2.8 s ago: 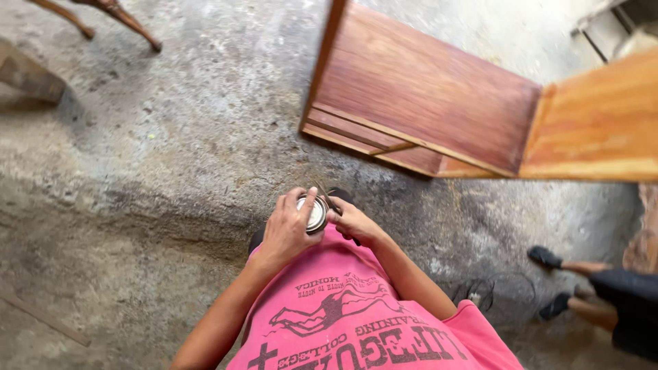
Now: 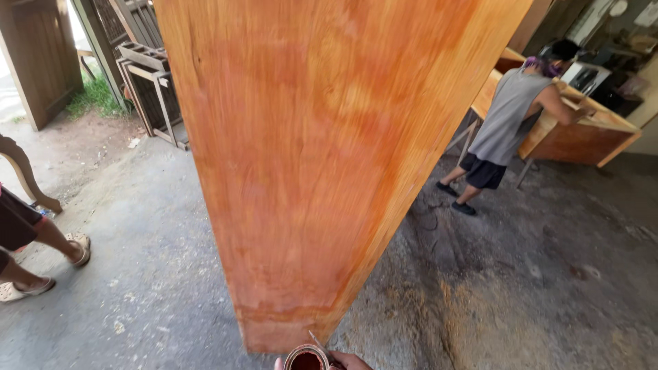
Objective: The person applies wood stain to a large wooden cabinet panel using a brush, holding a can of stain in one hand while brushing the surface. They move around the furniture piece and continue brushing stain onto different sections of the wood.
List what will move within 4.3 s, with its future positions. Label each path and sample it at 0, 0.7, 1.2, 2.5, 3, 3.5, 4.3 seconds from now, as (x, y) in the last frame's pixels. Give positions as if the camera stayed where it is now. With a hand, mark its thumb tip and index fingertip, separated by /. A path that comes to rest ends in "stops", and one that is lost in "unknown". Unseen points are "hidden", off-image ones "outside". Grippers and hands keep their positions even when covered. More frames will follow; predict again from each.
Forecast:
small open can of wood stain: (306, 360) (293, 358) (254, 328) (271, 328) (270, 323) (271, 323) (252, 298)
small knife with black handle: (321, 348) (360, 326) (361, 267) (378, 130) (401, 120) (369, 133) (283, 258)
left hand: (273, 355)/(291, 342) (267, 344)/(289, 334) (234, 320)/(248, 308) (252, 304)/(282, 307) (252, 300)/(281, 303) (250, 301)/(280, 304) (231, 287)/(265, 286)
right hand: (325, 363)/(316, 351) (362, 338)/(362, 317) (367, 274)/(360, 256) (380, 144)/(382, 116) (406, 129)/(404, 114) (363, 125)/(365, 98) (297, 271)/(290, 252)

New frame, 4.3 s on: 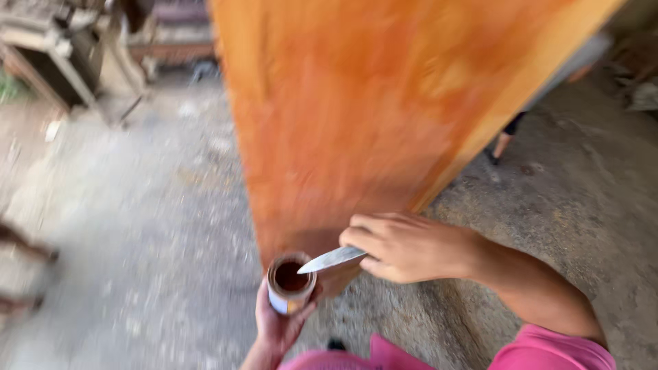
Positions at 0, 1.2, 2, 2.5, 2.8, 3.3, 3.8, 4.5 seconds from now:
small open can of wood stain: (291, 283) (296, 304) (300, 297) (296, 299) stops
small knife with black handle: (347, 253) (337, 275) (329, 87) (345, 92) (345, 92) (344, 89) (349, 83) (338, 85)
left hand: (266, 278)/(298, 267) (250, 296)/(279, 272) (265, 293)/(298, 276) (259, 295)/(293, 278) (258, 296)/(293, 280) stops
right hand: (367, 263)/(354, 245) (356, 281)/(340, 264) (343, 96)/(331, 84) (354, 98)/(334, 87) (358, 99)/(333, 85) (355, 98)/(332, 82) (354, 91)/(334, 81) (352, 93)/(324, 80)

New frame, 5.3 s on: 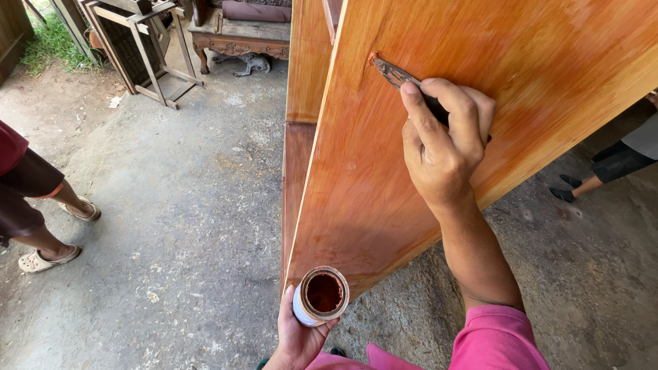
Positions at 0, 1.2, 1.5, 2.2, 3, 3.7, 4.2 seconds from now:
small knife with black handle: (415, 89) (404, 85) (403, 80) (498, 110) (493, 110) (494, 110) (510, 109)
right hand: (420, 97)/(403, 84) (422, 102)/(405, 79) (418, 100)/(403, 78) (498, 140)/(512, 114) (489, 128)/(499, 103) (488, 129)/(499, 103) (497, 128)/(512, 102)

